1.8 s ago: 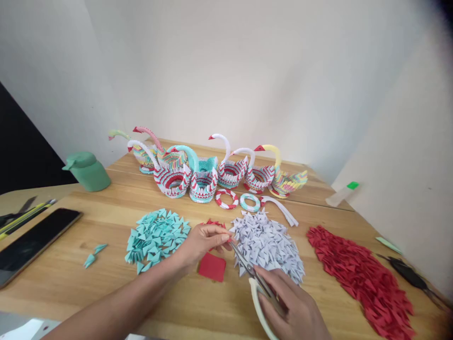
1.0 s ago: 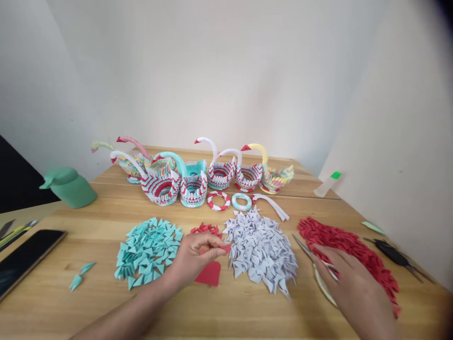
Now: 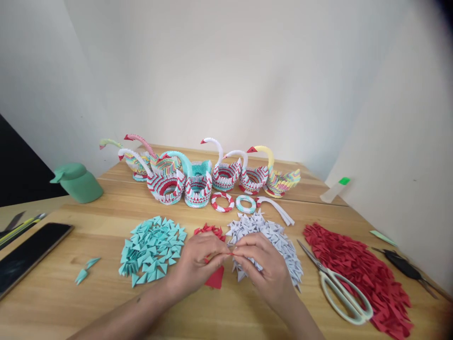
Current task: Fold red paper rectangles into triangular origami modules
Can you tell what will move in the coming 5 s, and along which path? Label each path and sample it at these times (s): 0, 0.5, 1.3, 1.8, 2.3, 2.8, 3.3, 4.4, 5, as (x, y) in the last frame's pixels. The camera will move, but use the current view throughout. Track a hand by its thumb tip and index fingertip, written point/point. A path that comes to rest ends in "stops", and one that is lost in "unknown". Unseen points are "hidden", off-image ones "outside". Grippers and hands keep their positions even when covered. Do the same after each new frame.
small red paper piece: (231, 252) (227, 244) (226, 238) (215, 232) hidden hidden hidden hidden hidden
red paper rectangle: (216, 278) (216, 278) (216, 278) (216, 278) (216, 278) (208, 272) (232, 240) (220, 234) (216, 236)
left hand: (229, 254)/(232, 259) (225, 242)/(223, 251) (226, 240)/(225, 244) (215, 231)/(217, 235) (208, 225)/(210, 226) (212, 230)/(214, 231) (206, 250)/(208, 255) (225, 243)/(226, 230) (222, 237)/(224, 231)
right hand: (239, 254)/(233, 255) (238, 243)/(229, 244) (230, 239)/(225, 238) (243, 241)/(231, 238) (217, 305)/(215, 318) (214, 281)/(214, 289) (233, 241)/(231, 241) (232, 234)/(230, 238) (227, 234)/(224, 231)

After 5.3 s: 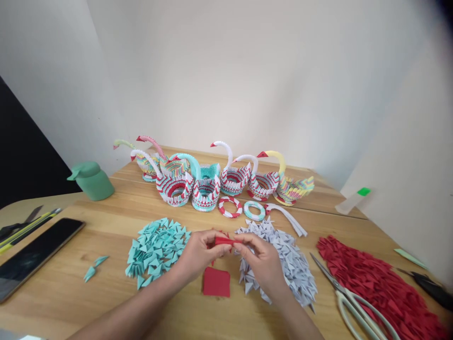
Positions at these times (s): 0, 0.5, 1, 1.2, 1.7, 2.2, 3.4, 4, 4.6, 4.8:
left hand: (233, 246)/(231, 244) (234, 244)/(229, 246) (232, 244)/(228, 246) (232, 244)/(227, 245) (232, 240)/(227, 244) (232, 240)/(225, 246) (227, 233)/(220, 244) (228, 240)/(223, 250) (227, 248)/(225, 260) (227, 248)/(225, 260)
right hand: (236, 242)/(232, 239) (235, 243)/(232, 240) (233, 242)/(232, 253) (233, 243)/(232, 254) (233, 244)/(235, 255) (233, 242)/(236, 255) (234, 242)/(232, 252) (239, 244)/(230, 239) (235, 245)/(234, 250) (235, 244)/(234, 248)

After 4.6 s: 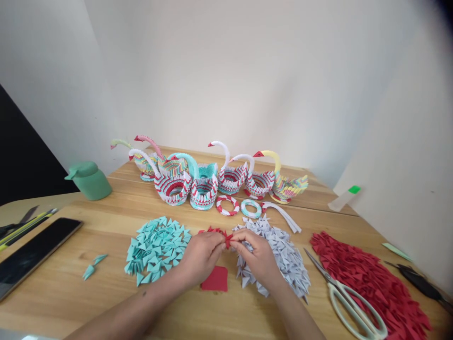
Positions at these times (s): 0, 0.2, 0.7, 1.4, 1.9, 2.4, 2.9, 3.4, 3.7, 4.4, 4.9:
red paper rectangle: (228, 241) (228, 241) (228, 241) (221, 243) (220, 241) (218, 238) (214, 230) (215, 232) (217, 233) (224, 241) (214, 214)
left hand: (224, 244)/(222, 255) (225, 244)/(222, 255) (231, 246)/(228, 251) (224, 238)/(224, 244) (209, 253)/(214, 257) (221, 229)/(218, 235) (219, 224)/(216, 224) (219, 224)/(222, 230) (219, 225)/(219, 226) (226, 240)/(226, 246) (211, 218)/(210, 223)
right hand: (233, 241)/(231, 246) (233, 240)/(231, 244) (233, 240)/(229, 239) (238, 236)/(236, 242) (243, 232)/(241, 236) (243, 231)/(241, 236) (240, 233)/(238, 239) (238, 236)/(236, 243) (239, 234)/(237, 241) (229, 237)/(228, 243) (221, 235)/(216, 233)

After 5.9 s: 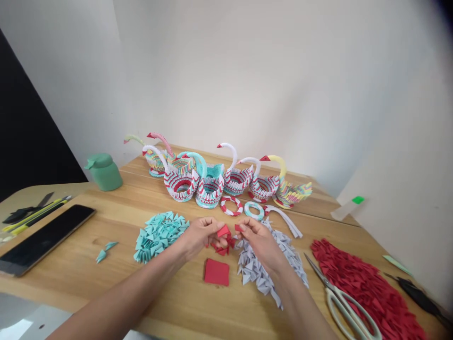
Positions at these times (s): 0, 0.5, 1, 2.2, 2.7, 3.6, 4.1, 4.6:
white-handled scissors: (340, 299) (340, 299) (340, 299) (340, 299) (339, 300) (280, 307) (276, 301) (273, 298)
red paper rectangle: (222, 231) (216, 246) hidden (216, 261) (218, 250) (216, 254) stops
small red paper scrap: (238, 228) (234, 231) (231, 234) (240, 246) (234, 237) (234, 244) (233, 245) (236, 248)
left hand: (227, 222)/(222, 233) (231, 228)/(228, 242) (234, 233)/(229, 240) (239, 249)/(232, 254) (233, 232)/(229, 242) (234, 240)/(232, 246) (234, 241)/(232, 247) (241, 246)/(235, 252)
right hand: (240, 224)/(239, 229) (240, 230)/(237, 232) (234, 234)/(231, 233) (252, 255)/(242, 249) (348, 312)/(336, 300) (286, 315)/(272, 292) (283, 308)/(268, 288) (277, 303)/(265, 283)

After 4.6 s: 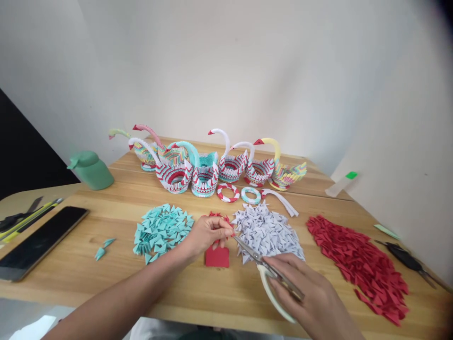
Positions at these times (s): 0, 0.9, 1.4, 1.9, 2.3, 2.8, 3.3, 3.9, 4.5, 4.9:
white-handled scissors: (269, 273) (273, 276) (263, 268) (296, 262) (317, 259) (322, 265) stops
red paper rectangle: (212, 239) (211, 236) (211, 232) (205, 224) (200, 219) (196, 215) (198, 218) (213, 225) (225, 220) (223, 219)
small red paper scrap: (232, 231) (229, 225) (225, 223) hidden hidden hidden hidden hidden hidden hidden
left hand: (237, 230)/(232, 236) (229, 221)/(225, 230) (226, 217)/(224, 223) (223, 215)/(219, 213) (208, 198)/(211, 200) (202, 197)/(205, 199) (203, 198)/(207, 200) (213, 204)/(222, 210) (231, 225)/(231, 219) (225, 215)/(225, 225)

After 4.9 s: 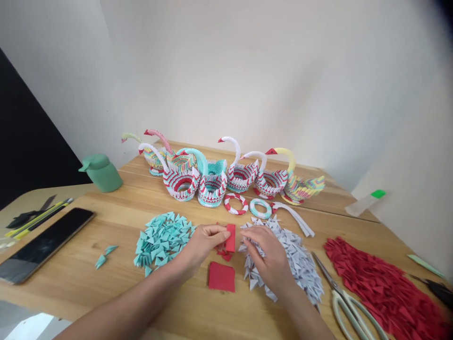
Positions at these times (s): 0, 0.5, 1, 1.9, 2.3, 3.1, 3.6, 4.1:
red paper rectangle: (230, 237) (235, 239) (236, 241) (239, 242) (237, 242) (239, 245) stops
left hand: (233, 233)/(232, 243) (235, 243)/(236, 253) (236, 245)/(235, 256) (238, 244)/(233, 243) (239, 239)/(233, 244) (240, 249)/(238, 256) stops
right hand: (247, 240)/(238, 234) (242, 240)/(241, 246) (242, 239)/(240, 238) (243, 240)/(241, 241) (243, 241)/(241, 241) (245, 242)/(241, 241) (245, 243)/(241, 243) (246, 242)/(244, 249)

